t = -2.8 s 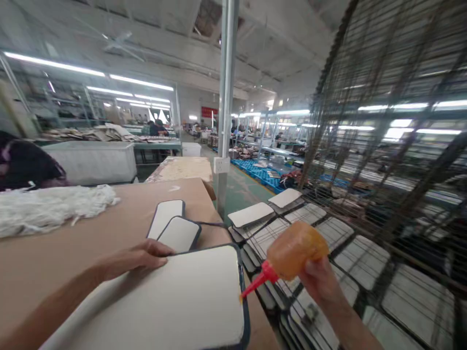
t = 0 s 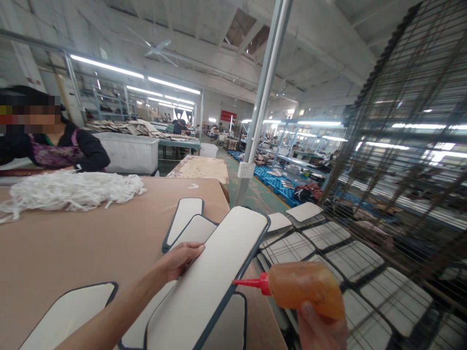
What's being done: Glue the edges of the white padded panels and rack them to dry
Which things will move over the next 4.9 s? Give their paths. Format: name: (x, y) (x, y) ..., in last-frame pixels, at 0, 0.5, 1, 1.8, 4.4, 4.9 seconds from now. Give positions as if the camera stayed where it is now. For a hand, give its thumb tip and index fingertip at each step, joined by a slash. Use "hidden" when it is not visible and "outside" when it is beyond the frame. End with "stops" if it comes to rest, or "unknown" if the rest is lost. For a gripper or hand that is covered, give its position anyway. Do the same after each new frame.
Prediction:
glue squeeze bottle with red nozzle: (301, 287) (292, 294) (268, 311) (360, 252) (302, 283) (300, 284)
white padded panel with dark trim: (208, 280) (213, 277) (213, 257) (218, 272) hidden hidden
left hand: (211, 249)/(213, 250) (215, 241)/(214, 241) (214, 231)/(210, 232) (195, 257)/(195, 252) unknown
right hand: (302, 296)/(321, 272) (294, 304)/(311, 278) (288, 301)/(281, 286) (380, 263)/(382, 241) (314, 282)/(305, 279) (310, 279)/(299, 275)

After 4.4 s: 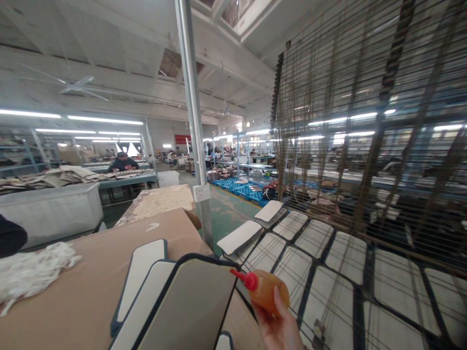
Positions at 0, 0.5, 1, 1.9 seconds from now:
glue squeeze bottle with red nozzle: (266, 290) (264, 291) (265, 278) (238, 315)
right hand: (273, 284)/(268, 284) (270, 282)/(263, 282) (270, 281)/(276, 269) (245, 312)/(259, 271)

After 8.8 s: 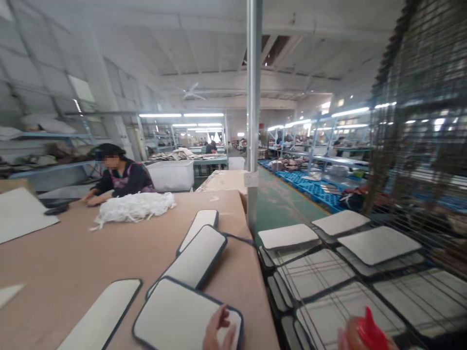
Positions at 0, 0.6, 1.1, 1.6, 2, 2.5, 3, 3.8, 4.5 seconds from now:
glue squeeze bottle with red nozzle: hidden (289, 304) (286, 283) (271, 303) (280, 326) (282, 332) (279, 323) (274, 315) (276, 332)
white padded panel with dark trim: (184, 319) (184, 315) (162, 286) (146, 326) (138, 341) (128, 337) (123, 324) (126, 325) (122, 332)

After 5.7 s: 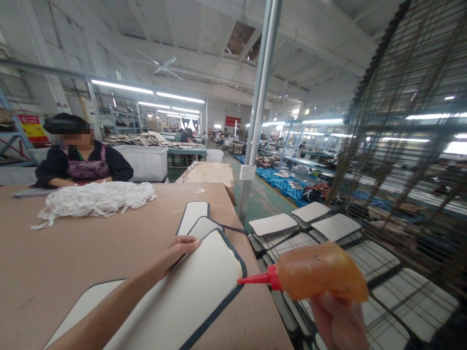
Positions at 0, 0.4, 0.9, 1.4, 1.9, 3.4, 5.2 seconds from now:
glue squeeze bottle with red nozzle: (317, 272) (308, 261) (302, 253) (292, 258) (286, 263) (288, 279) (291, 298)
white padded panel with dark trim: (179, 301) (191, 294) (193, 290) (194, 289) (189, 292) (191, 293) (193, 269)
left hand: (205, 245)/(202, 251) (205, 244)/(199, 250) (202, 241)/(197, 248) (199, 241)/(195, 249) (200, 237)/(195, 243) (208, 223)/(205, 227) (189, 218)/(191, 222)
right hand: (321, 282)/(335, 248) (311, 269)/(325, 241) (305, 261)/(317, 240) (296, 267)/(305, 244) (290, 271)/(300, 245) (295, 291)/(304, 253) (296, 309)/(306, 271)

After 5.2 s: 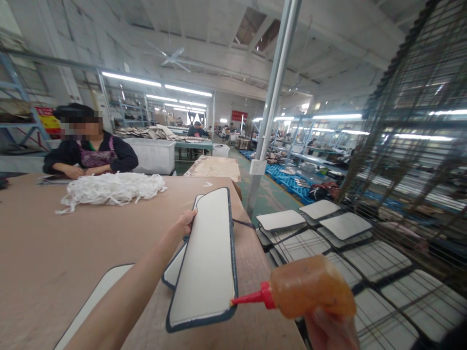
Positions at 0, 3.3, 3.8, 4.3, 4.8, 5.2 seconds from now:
glue squeeze bottle with red nozzle: (308, 289) hidden (303, 239) (305, 241) (309, 248) (310, 253)
white padded panel with dark trim: (206, 258) (194, 264) (190, 276) (189, 280) (184, 284) (182, 286)
left hand: (202, 209)/(204, 213) (193, 240)/(197, 236) (191, 252)/(196, 252) (192, 250)/(200, 253) (190, 250)/(202, 250) (191, 249)/(200, 247)

